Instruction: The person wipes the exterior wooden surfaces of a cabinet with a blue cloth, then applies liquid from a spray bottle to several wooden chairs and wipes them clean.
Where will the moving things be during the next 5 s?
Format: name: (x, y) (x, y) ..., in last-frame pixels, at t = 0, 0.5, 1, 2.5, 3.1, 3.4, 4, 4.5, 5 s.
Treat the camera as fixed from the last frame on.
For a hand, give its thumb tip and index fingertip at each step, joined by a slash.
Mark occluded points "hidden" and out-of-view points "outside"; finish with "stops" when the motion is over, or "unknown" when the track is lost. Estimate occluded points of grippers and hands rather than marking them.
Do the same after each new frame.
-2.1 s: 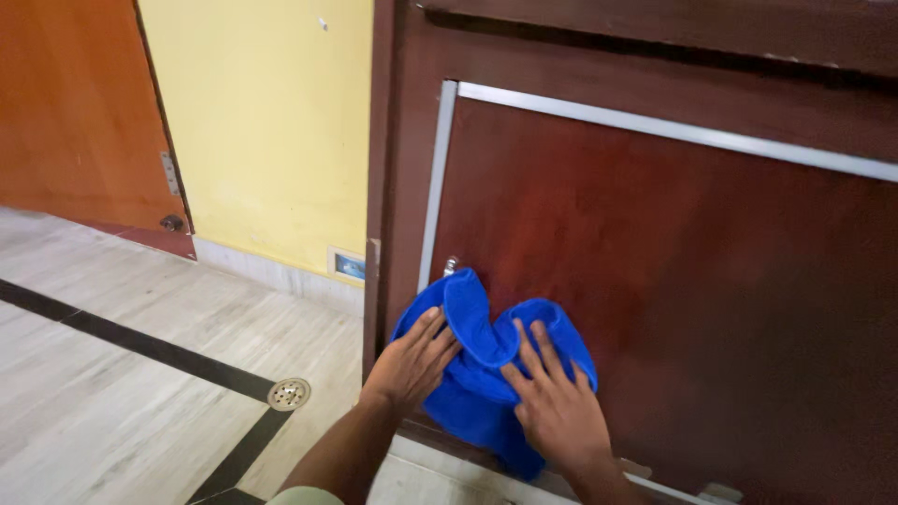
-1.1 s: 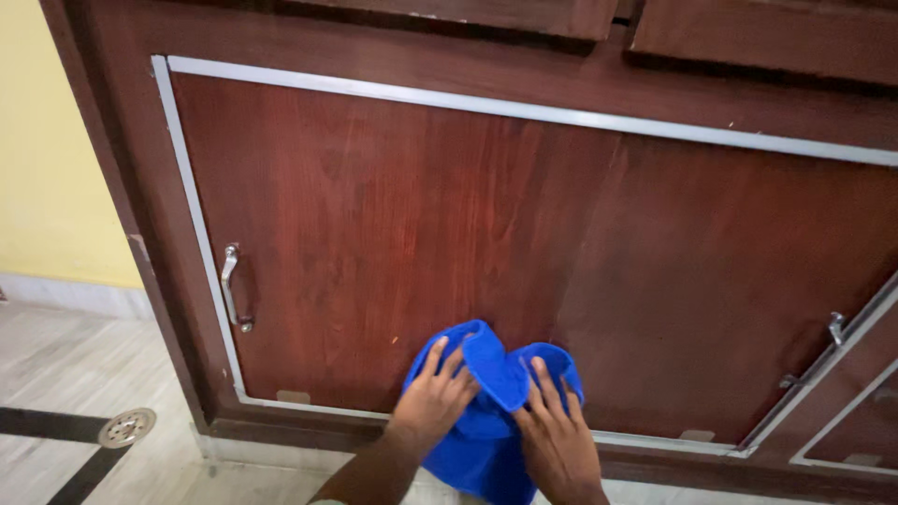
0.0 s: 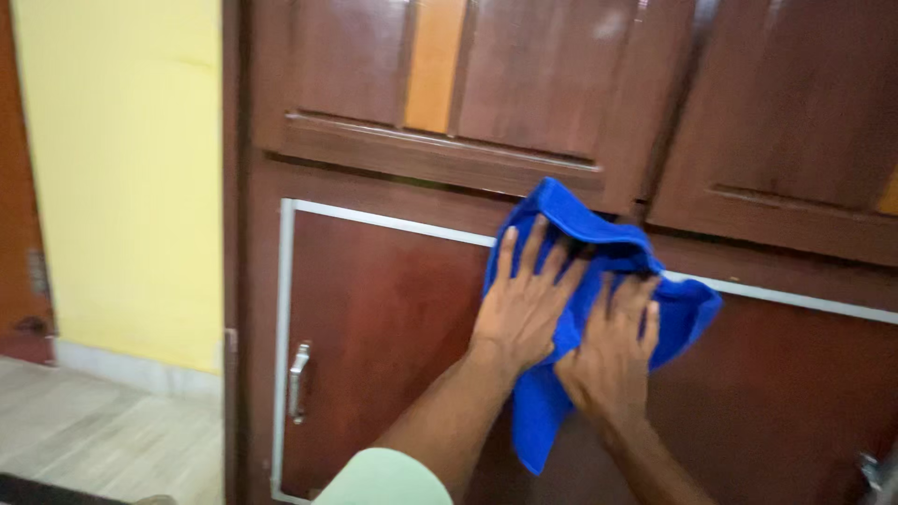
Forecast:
blue cloth: (582, 288) (520, 299) (416, 360) outside outside outside (380, 449) (385, 407) (393, 365)
left hand: (554, 315)/(584, 249) (477, 308)/(497, 258) (357, 392)/(375, 320) outside outside/(408, 492) (370, 503)/(403, 461) (322, 379)/(351, 347) (303, 319)/(324, 295) (284, 293)/(303, 270)
right hand: (562, 330)/(617, 271) (508, 335)/(527, 259) (405, 393)/(401, 332) outside outside outside/(496, 469) (486, 410)/(492, 376) (513, 399)/(519, 372) (530, 373)/(538, 344)

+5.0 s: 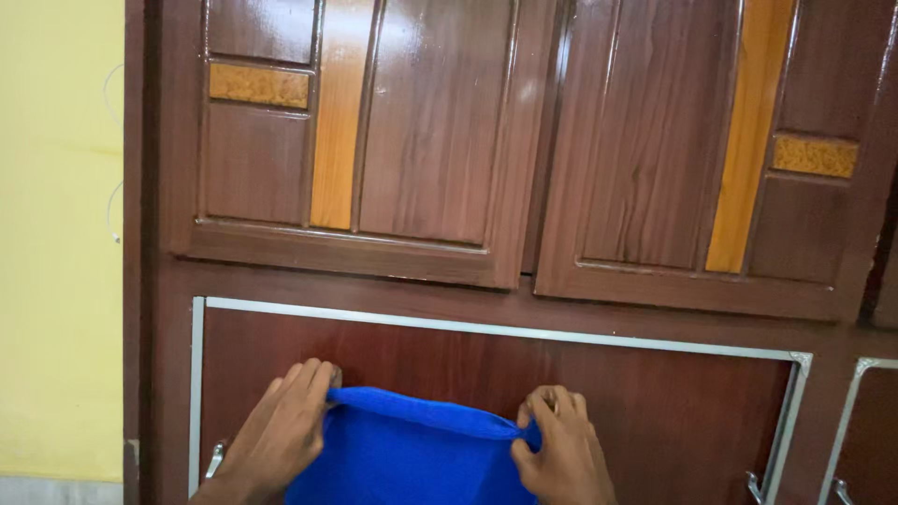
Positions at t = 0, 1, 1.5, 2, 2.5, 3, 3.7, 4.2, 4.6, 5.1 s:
blue cloth: (418, 452) (440, 482) (447, 418) (475, 222) (336, 68) hidden hidden hidden hidden hidden
left hand: (320, 406)/(334, 384) (313, 430)/(312, 413) (331, 365)/(328, 350) (339, 49)/(319, 49) outside unknown
right hand: (522, 440)/(524, 415) (531, 451)/(527, 421) (531, 403)/(520, 382) (531, 192)/(521, 199) (396, 57)/(375, 67) outside unknown

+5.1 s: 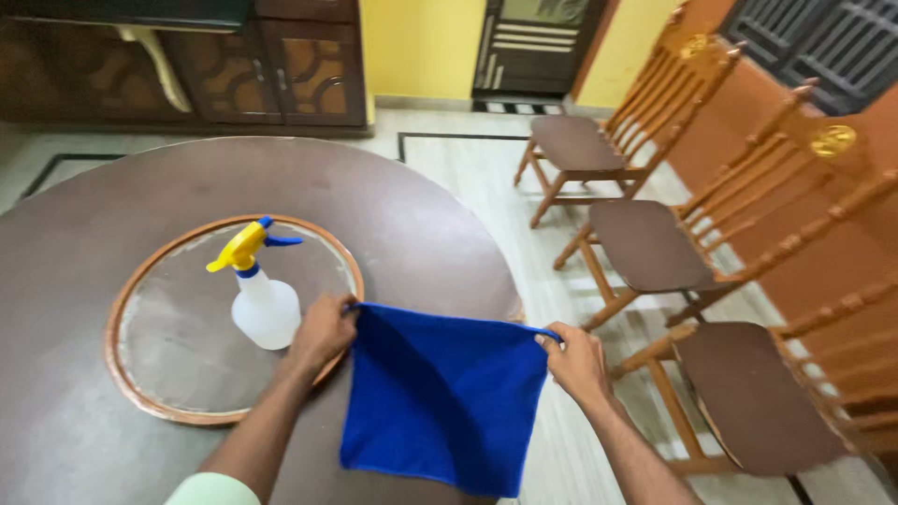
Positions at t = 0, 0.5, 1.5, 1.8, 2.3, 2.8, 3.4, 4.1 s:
blue cloth: (442, 396) (397, 341) (346, 346) (352, 345) (367, 364) (281, 350) (217, 332) (217, 332)
spray bottle with yellow and blue nozzle: (260, 292) (260, 292) (260, 292) (260, 292) (260, 292) (260, 292) (260, 292) (269, 255)
left hand: (354, 310)/(355, 301) (318, 338)/(321, 331) (289, 379)/(285, 369) (313, 347)/(290, 336) (317, 369)/(306, 361) (217, 361)/(213, 349) (263, 306)/(233, 277) (299, 252)/(277, 248)
right hand: (540, 345)/(540, 344) (475, 319)/(468, 311) (423, 391)/(434, 391) (430, 348)/(430, 328) (451, 354)/(449, 339) (383, 338)/(385, 329) (343, 333)/(339, 302) (295, 280)/(306, 210)

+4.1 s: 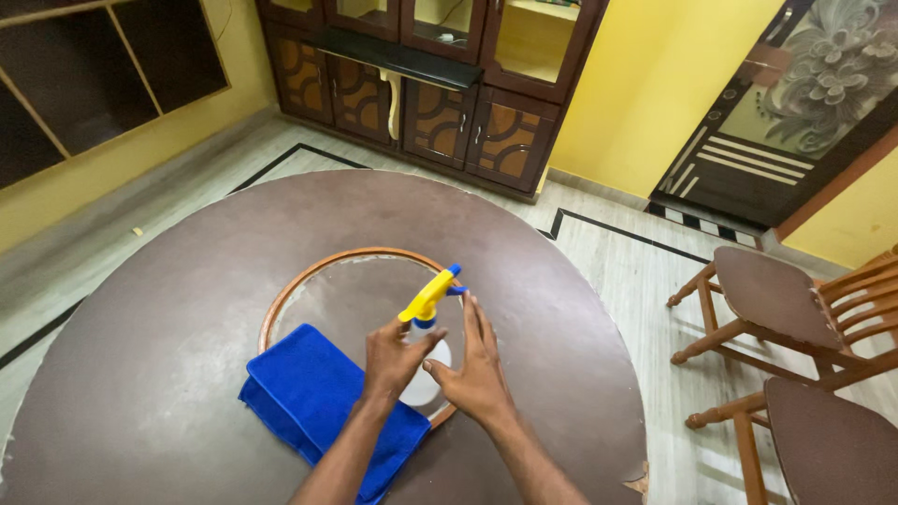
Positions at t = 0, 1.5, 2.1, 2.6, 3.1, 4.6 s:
spray bottle with yellow and blue nozzle: (425, 351) outside outside outside outside outside
left hand: (443, 330)/(423, 314) outside outside outside outside outside
right hand: (428, 363)/(471, 291) outside outside outside outside outside

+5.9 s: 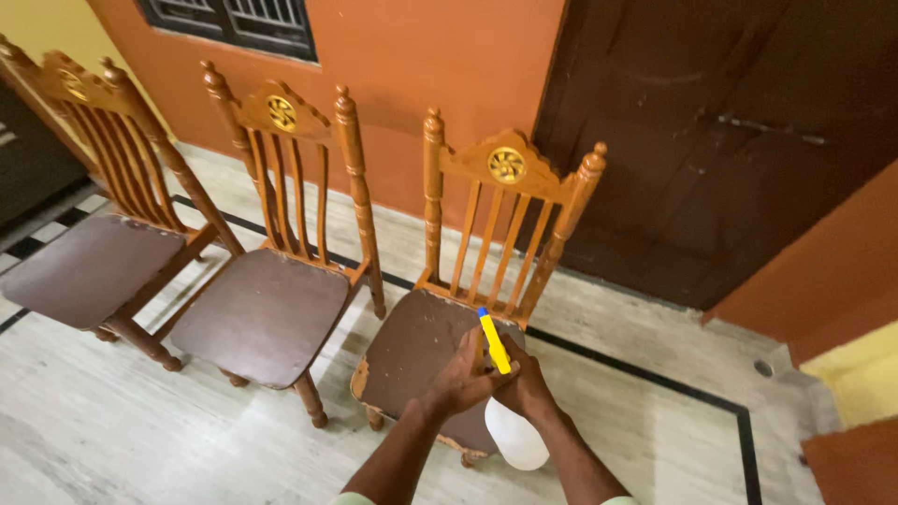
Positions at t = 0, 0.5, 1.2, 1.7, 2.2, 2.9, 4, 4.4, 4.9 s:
spray bottle with yellow and blue nozzle: (509, 404) (478, 346) (272, 410) outside outside outside outside stops
left hand: (515, 370)/(491, 333) (485, 301)/(453, 253) (254, 358)/(209, 319) outside outside outside outside outside unknown
right hand: (491, 343)/(481, 332) (445, 311)/(450, 261) (233, 378)/(207, 319) outside outside outside unknown

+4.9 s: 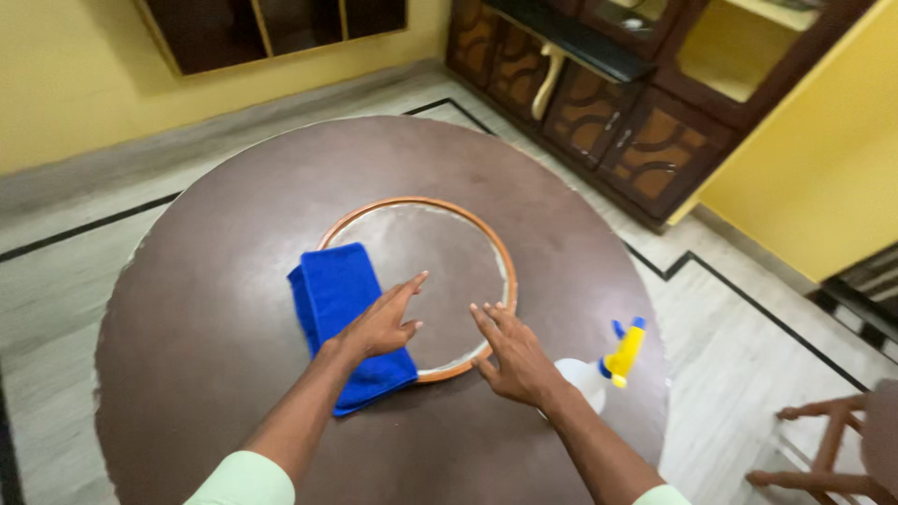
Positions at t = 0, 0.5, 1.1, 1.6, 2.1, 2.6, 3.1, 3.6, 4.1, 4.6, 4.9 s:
blue cloth: (345, 320) (345, 320) (326, 331) (424, 413) (517, 459) outside outside outside outside outside outside
left hand: (419, 325)/(422, 270) (299, 353)/(312, 329) (306, 336)/(308, 307) (368, 356)/(377, 340) (413, 328)/(429, 320) (716, 294)/(768, 297) outside outside outside outside outside
right hand: (477, 362)/(473, 305) (368, 422)/(358, 375) (381, 393)/(370, 378) (515, 425)/(502, 413) outside outside outside outside outside outside outside

